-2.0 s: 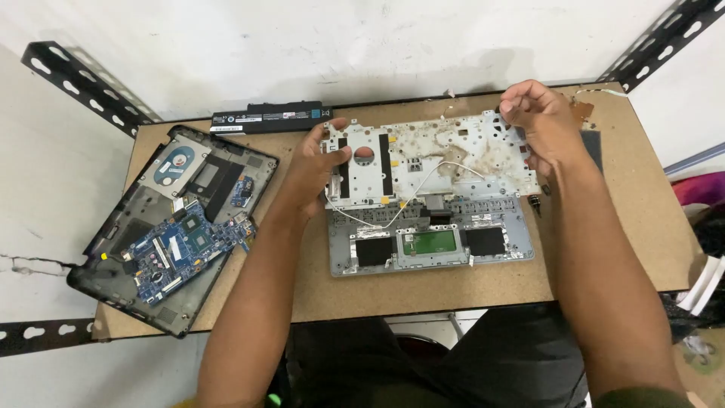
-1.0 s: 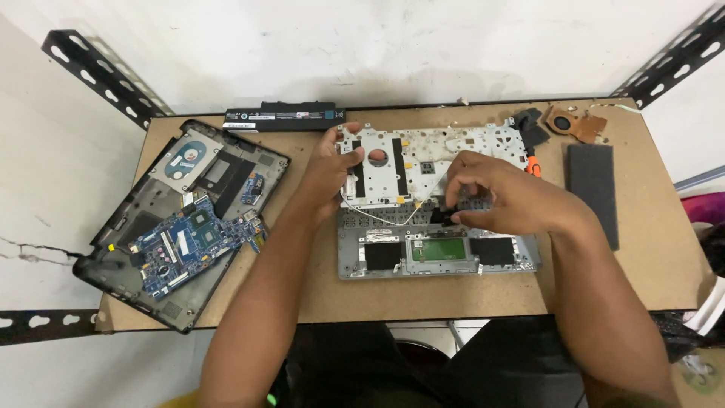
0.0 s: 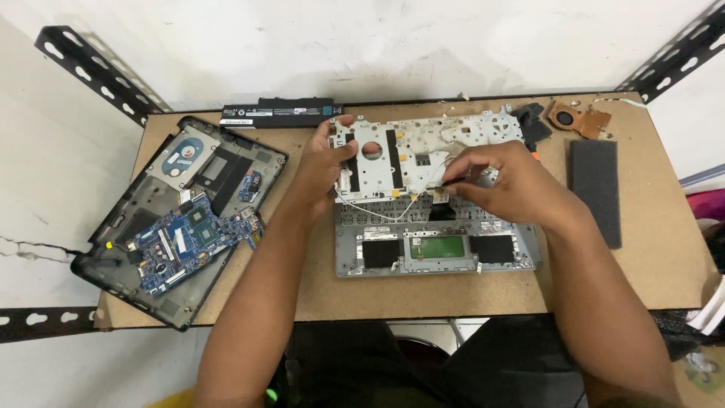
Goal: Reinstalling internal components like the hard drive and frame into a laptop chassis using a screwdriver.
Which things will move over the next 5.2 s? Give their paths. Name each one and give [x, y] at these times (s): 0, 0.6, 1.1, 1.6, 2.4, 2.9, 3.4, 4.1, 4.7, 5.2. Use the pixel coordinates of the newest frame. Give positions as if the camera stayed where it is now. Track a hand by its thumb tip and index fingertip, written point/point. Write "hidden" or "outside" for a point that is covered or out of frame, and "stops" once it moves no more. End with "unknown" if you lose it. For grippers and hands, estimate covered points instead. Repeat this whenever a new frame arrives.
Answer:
perforated silver metal frame plate: [428, 156] [426, 147] [427, 142] [425, 131] [425, 128] [426, 121] [425, 127] [406, 107] [396, 100] [404, 107]
dark gray cleaning cloth: [532, 122] [532, 122] [532, 122] hidden hidden hidden hidden [521, 121] [531, 104] [482, 123]
left hand: [357, 147]/[353, 120] [357, 145]/[350, 115] [353, 140]/[344, 112] [350, 134]/[340, 108] [345, 129]/[326, 113] [353, 138]/[346, 113] [367, 154]/[361, 139] [352, 138]/[341, 135] [343, 134]/[335, 131] [352, 137]/[343, 128]
right hand: [451, 191]/[439, 181] [449, 179]/[434, 177] [448, 171]/[439, 171] [519, 102]/[516, 105] [514, 111]/[530, 80] [518, 111]/[531, 84] [521, 108]/[534, 79] [507, 128]/[517, 106] [546, 86]/[553, 93] [497, 115]/[490, 99]

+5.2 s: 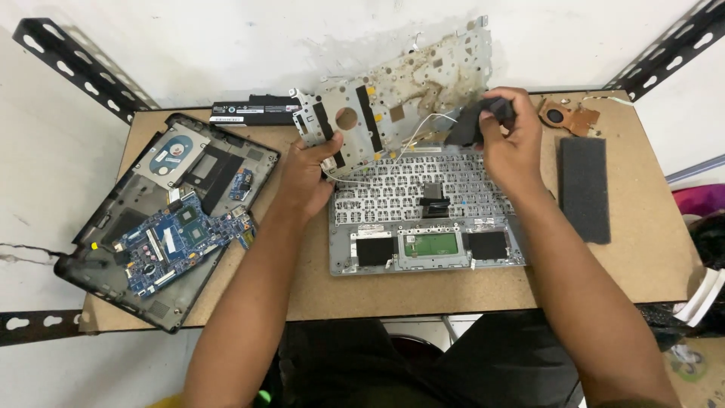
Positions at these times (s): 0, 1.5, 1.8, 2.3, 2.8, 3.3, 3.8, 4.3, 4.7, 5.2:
perforated silver metal frame plate: [399, 104] [405, 120] [408, 119] [412, 121] [414, 123] [414, 122] [413, 121] [405, 116] [383, 110] [324, 126]
dark gray cleaning cloth: [476, 120] [460, 126] [428, 144] [422, 151] [474, 121] [533, 102] [502, 107] [524, 100] [532, 102] [528, 111]
left hand: [346, 134]/[337, 125] [366, 142]/[357, 138] [368, 143]/[365, 137] [371, 148]/[366, 139] [374, 143]/[364, 138] [361, 148]/[368, 133] [373, 147]/[365, 133] [351, 146]/[341, 131] [329, 130]/[336, 116] [253, 171]/[243, 143]
right hand: [490, 112]/[484, 97] [451, 138]/[470, 100] [425, 151]/[421, 136] [419, 150]/[410, 137] [464, 128]/[472, 107] [526, 98]/[535, 87] [498, 108]/[506, 90] [529, 96]/[541, 83] [530, 96]/[541, 87] [530, 102]/[537, 98]

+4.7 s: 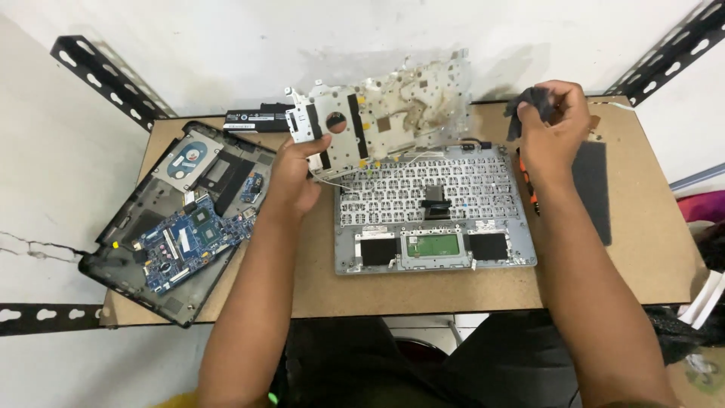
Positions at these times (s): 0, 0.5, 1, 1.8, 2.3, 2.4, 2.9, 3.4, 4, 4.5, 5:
perforated silver metal frame plate: [383, 116] [321, 132] [299, 154] [403, 154] [409, 167] stops
dark gray cleaning cloth: [529, 108] [526, 116] [517, 118] [525, 115] [518, 117] [517, 116] [514, 118] [507, 122] [480, 143] [440, 139] [449, 140]
laptop hard drive in metal caddy: [187, 160] [187, 160] [187, 160] [187, 160] [187, 160] [187, 160] [193, 155] [192, 141] [356, 139] [381, 153] [375, 155]
left hand: [334, 135]/[341, 123] [263, 174]/[254, 148] [260, 204]/[252, 187] [333, 168]/[327, 147] [350, 170]/[317, 142] [348, 170]/[320, 143] [222, 151]/[208, 131] [207, 158]/[179, 128] [328, 108]/[376, 113] [364, 125]/[403, 141] [350, 125]/[402, 147]
right hand: [527, 102]/[538, 93] [527, 108]/[533, 104] [516, 118]/[522, 104] [525, 114]/[533, 102] [519, 117]/[526, 104] [516, 117]/[523, 104] [516, 119]/[521, 105] [507, 122]/[512, 109] [475, 144]/[478, 123] [440, 133]/[438, 111] [458, 131]/[441, 133]

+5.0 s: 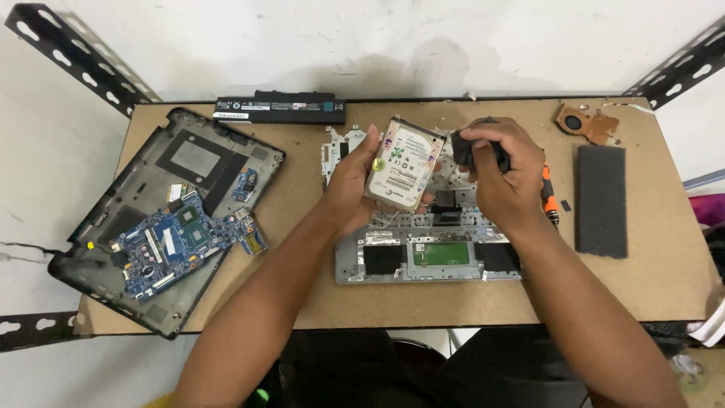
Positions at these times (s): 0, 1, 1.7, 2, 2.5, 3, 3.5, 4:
dark gray cleaning cloth: [477, 145] [457, 165] [460, 163] [464, 164] [451, 162] [462, 168] [469, 166] [478, 137]
laptop hard drive in metal caddy: [404, 164] [390, 151] [408, 162] [396, 164] [412, 158] [411, 155] [416, 152] [401, 129]
left hand: [370, 124]/[424, 150] [363, 123]/[407, 131] [387, 131]/[428, 143] [397, 160]/[390, 123] [407, 157]/[390, 128] [405, 156]/[396, 130] [407, 157]/[413, 141] [395, 146]/[396, 137]
right hand: [487, 136]/[468, 137] [435, 170]/[450, 138] [443, 156]/[442, 140] [445, 161]/[447, 133] [454, 148]/[431, 156] [441, 156]/[433, 156] [443, 153]/[437, 150] [478, 137]/[479, 131]

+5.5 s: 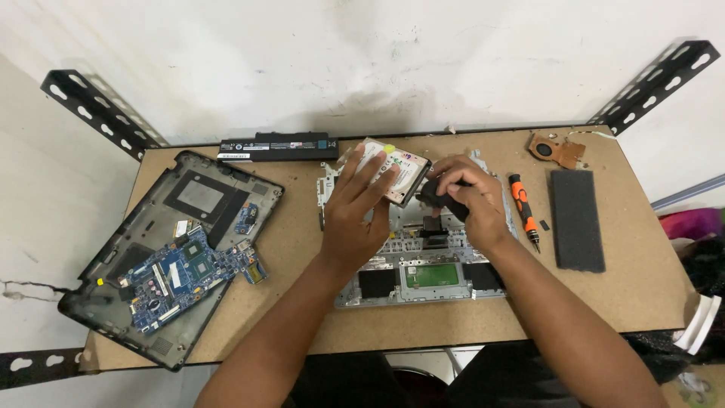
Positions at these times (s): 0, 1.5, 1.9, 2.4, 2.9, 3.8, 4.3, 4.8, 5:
dark gray cleaning cloth: [443, 197] [439, 197] [451, 181] [448, 188] [441, 196] [432, 188] [446, 172] [450, 181] [449, 181]
laptop hard drive in metal caddy: [391, 172] [388, 165] [384, 163] [377, 171] [354, 182] [386, 203] [394, 198] stops
left hand: [386, 190]/[399, 172] [372, 171]/[380, 180] [371, 170]/[378, 174] [353, 159]/[375, 162] [338, 161]/[355, 197] [387, 197]/[389, 181] [399, 202]/[392, 176] stops
right hand: [455, 184]/[443, 189] [425, 180]/[423, 194] [438, 189]/[453, 172] [442, 201]/[445, 176] [434, 210]/[434, 190] [420, 202]/[425, 177] [442, 181]/[448, 158] [446, 188]/[444, 167] [444, 189]/[441, 168]

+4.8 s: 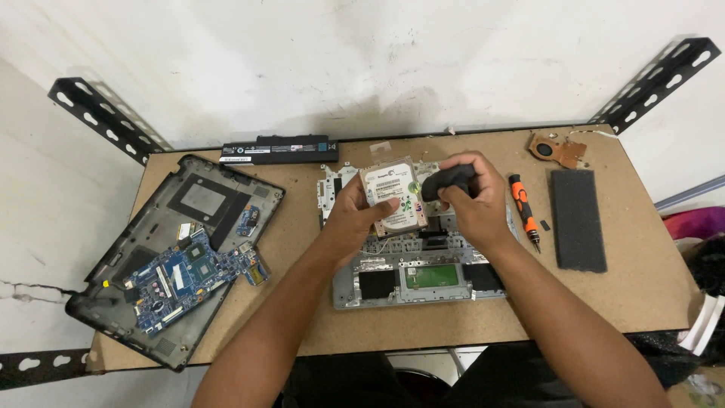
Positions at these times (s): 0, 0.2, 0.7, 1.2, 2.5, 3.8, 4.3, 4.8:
dark gray cleaning cloth: [447, 181] [447, 182] [441, 186] [440, 186] [441, 194] [442, 217] [434, 219] [429, 202]
laptop hard drive in metal caddy: [394, 198] [394, 199] [389, 190] [392, 194] [396, 201] [405, 212] [398, 214] [382, 197]
left hand: [396, 203]/[391, 177] [397, 204]/[390, 176] [394, 198]/[386, 178] [398, 201]/[391, 176] [403, 208]/[399, 179] [383, 191]/[402, 165] [381, 200]/[399, 155] [366, 179]/[369, 147]
right hand: [444, 188]/[442, 167] [442, 189]/[439, 168] [434, 195]/[431, 176] [433, 191]/[429, 175] [418, 191]/[415, 191] [420, 196]/[413, 204] [415, 204]/[409, 216] [418, 192]/[420, 185]

